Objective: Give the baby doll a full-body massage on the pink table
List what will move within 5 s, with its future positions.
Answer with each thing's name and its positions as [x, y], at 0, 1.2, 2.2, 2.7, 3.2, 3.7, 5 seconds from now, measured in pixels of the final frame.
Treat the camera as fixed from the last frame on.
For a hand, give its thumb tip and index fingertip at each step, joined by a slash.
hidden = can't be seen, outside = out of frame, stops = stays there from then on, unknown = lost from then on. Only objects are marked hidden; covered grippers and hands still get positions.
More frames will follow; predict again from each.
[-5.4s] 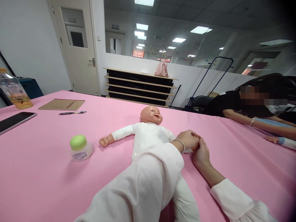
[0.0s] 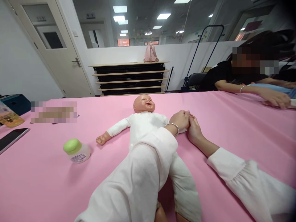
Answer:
baby doll in white onesie: [146, 129] [147, 137] [149, 129] stops
left hand: [189, 111]/[189, 115] [105, 138]/[101, 132] [98, 134]/[92, 132] [99, 131]/[98, 129] [100, 133]/[96, 128] [103, 134]/[97, 128] [97, 133]/[96, 129]
right hand: [189, 114]/[187, 116] [127, 105]/[122, 96] [96, 135]/[99, 138] [97, 133]/[99, 134] [99, 133]/[98, 136] [97, 135]/[98, 136] unknown

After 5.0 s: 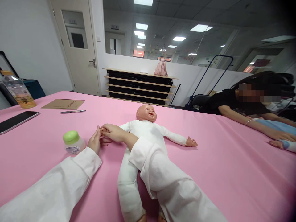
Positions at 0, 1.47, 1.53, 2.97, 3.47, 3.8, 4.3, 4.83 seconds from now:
left hand: [100, 129]/[100, 126] [104, 136]/[101, 127] [104, 136]/[100, 127] unknown

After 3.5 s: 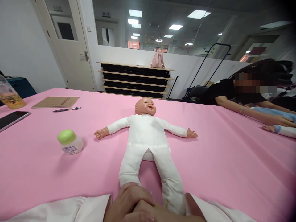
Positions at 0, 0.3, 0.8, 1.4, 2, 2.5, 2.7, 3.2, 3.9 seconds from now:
right hand: [156, 210]/[151, 219] outside/[152, 215] outside/[154, 213] [163, 214]/[154, 218] outside/[152, 215] [158, 221]/[151, 217] outside/[149, 214] [153, 218]/outside outside

